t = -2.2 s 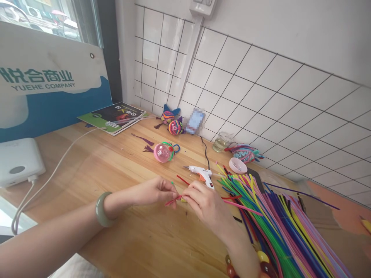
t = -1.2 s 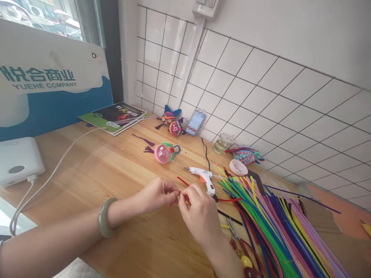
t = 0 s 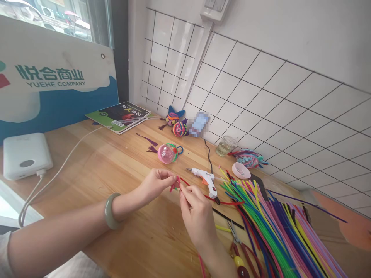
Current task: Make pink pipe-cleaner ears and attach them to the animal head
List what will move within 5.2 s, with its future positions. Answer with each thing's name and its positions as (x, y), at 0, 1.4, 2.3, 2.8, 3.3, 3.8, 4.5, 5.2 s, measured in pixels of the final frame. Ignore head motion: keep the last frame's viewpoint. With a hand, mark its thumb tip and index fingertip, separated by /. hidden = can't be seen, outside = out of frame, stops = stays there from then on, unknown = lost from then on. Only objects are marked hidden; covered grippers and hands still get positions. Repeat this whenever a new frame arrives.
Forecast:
pink pipe cleaner: (177, 184) (178, 190) (184, 184) (181, 186) (181, 187) (179, 192) (178, 196) (179, 196)
left hand: (179, 178)/(176, 189) (177, 175)/(175, 185) (180, 182)/(181, 187) (179, 175)/(177, 190) (179, 180)/(178, 191) (176, 172)/(177, 194) (182, 195)/(180, 202) (182, 195)/(180, 201)
right hand: (185, 194)/(178, 182) (182, 194)/(176, 195) (188, 191)/(183, 186) (190, 193)/(185, 194) (191, 193)/(186, 193) (189, 194)/(184, 197) (186, 197)/(182, 201) (187, 195)/(182, 198)

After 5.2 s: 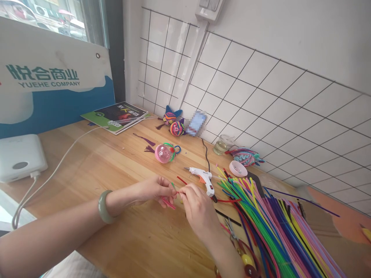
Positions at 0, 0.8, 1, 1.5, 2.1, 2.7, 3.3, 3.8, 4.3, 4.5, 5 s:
pink pipe cleaner: (176, 195) (177, 198) (177, 197) (176, 193) (174, 192) (179, 183) stops
left hand: (179, 194)/(177, 200) (181, 191)/(179, 202) (181, 190)/(180, 200) (179, 187)/(181, 191) (180, 186)/(179, 193) (175, 177)/(177, 181) (175, 176)/(176, 180) (178, 179)/(180, 185) (179, 189)/(183, 183) (179, 189)/(182, 181) (178, 185)/(181, 177)
right hand: (184, 194)/(179, 196) (185, 190)/(180, 191) (186, 190)/(180, 189) (186, 192)/(178, 186) (183, 193)/(175, 185) (186, 189)/(180, 181) (184, 189)/(180, 183) (185, 188)/(182, 189) (185, 189)/(179, 186) (185, 189)/(179, 187) (186, 190)/(179, 190)

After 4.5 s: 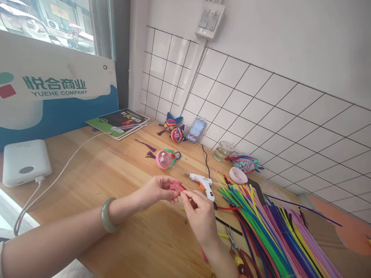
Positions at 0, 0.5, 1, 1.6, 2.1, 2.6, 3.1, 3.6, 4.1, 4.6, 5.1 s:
pink pipe cleaner: (179, 188) (178, 190) (180, 191) (182, 195) (182, 197) (178, 206) (179, 213) (179, 217) (181, 213) (181, 207) (181, 163)
left hand: (179, 195)/(183, 187) (178, 191)/(182, 183) (180, 200)/(182, 197) (177, 180)/(184, 191) (179, 185)/(184, 199) (180, 194)/(180, 201) (182, 225)/(187, 212) (185, 210)/(182, 219) (183, 209)/(181, 218) (182, 205)/(182, 214) (167, 170)/(170, 172)
right hand: (186, 195)/(179, 193) (186, 196)/(180, 196) (185, 197)/(181, 200) (187, 195)/(185, 200) (186, 196)/(184, 202) (182, 205)/(184, 213) (184, 212)/(183, 220) (184, 211)/(184, 219) (188, 213)/(184, 211) (191, 203)/(188, 202) (209, 190)/(210, 196)

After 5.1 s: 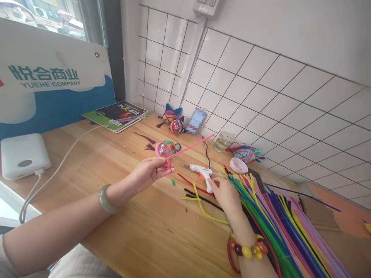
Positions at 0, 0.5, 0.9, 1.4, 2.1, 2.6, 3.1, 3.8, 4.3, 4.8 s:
pink pipe cleaner: (180, 153) (179, 154) (173, 145) (175, 149) (178, 153) stops
white hot glue gun: (203, 173) (216, 162) (223, 164) (208, 173) (194, 182) stops
right hand: (209, 180)/(210, 186) (218, 171)/(216, 175) (223, 170)/(220, 175) (205, 184)/(204, 186) (197, 190)/(195, 177) stops

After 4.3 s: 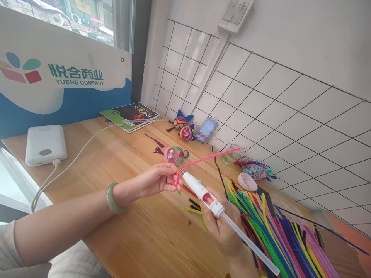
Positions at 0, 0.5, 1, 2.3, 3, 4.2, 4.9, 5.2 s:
white hot glue gun: (203, 195) (203, 195) (203, 195) (204, 195) (205, 195) (205, 195) (233, 184) (218, 185)
right hand: (205, 205)/(206, 189) (204, 206)/(206, 190) (205, 206)/(205, 191) (206, 205)/(206, 191) (205, 205)/(205, 190) (205, 205)/(205, 190) (236, 192)/(226, 191) (221, 186)/(216, 191)

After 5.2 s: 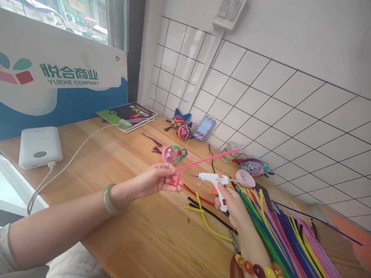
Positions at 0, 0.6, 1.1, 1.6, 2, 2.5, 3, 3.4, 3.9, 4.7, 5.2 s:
pink pipe cleaner: (190, 164) (192, 182) (197, 190) stops
left hand: (176, 172)/(176, 175) (183, 181)/(179, 183) (185, 187)/(181, 190) stops
right hand: (219, 183)/(214, 189) (197, 190)/(196, 184) (186, 193)/(182, 192) (185, 194)/(181, 196) stops

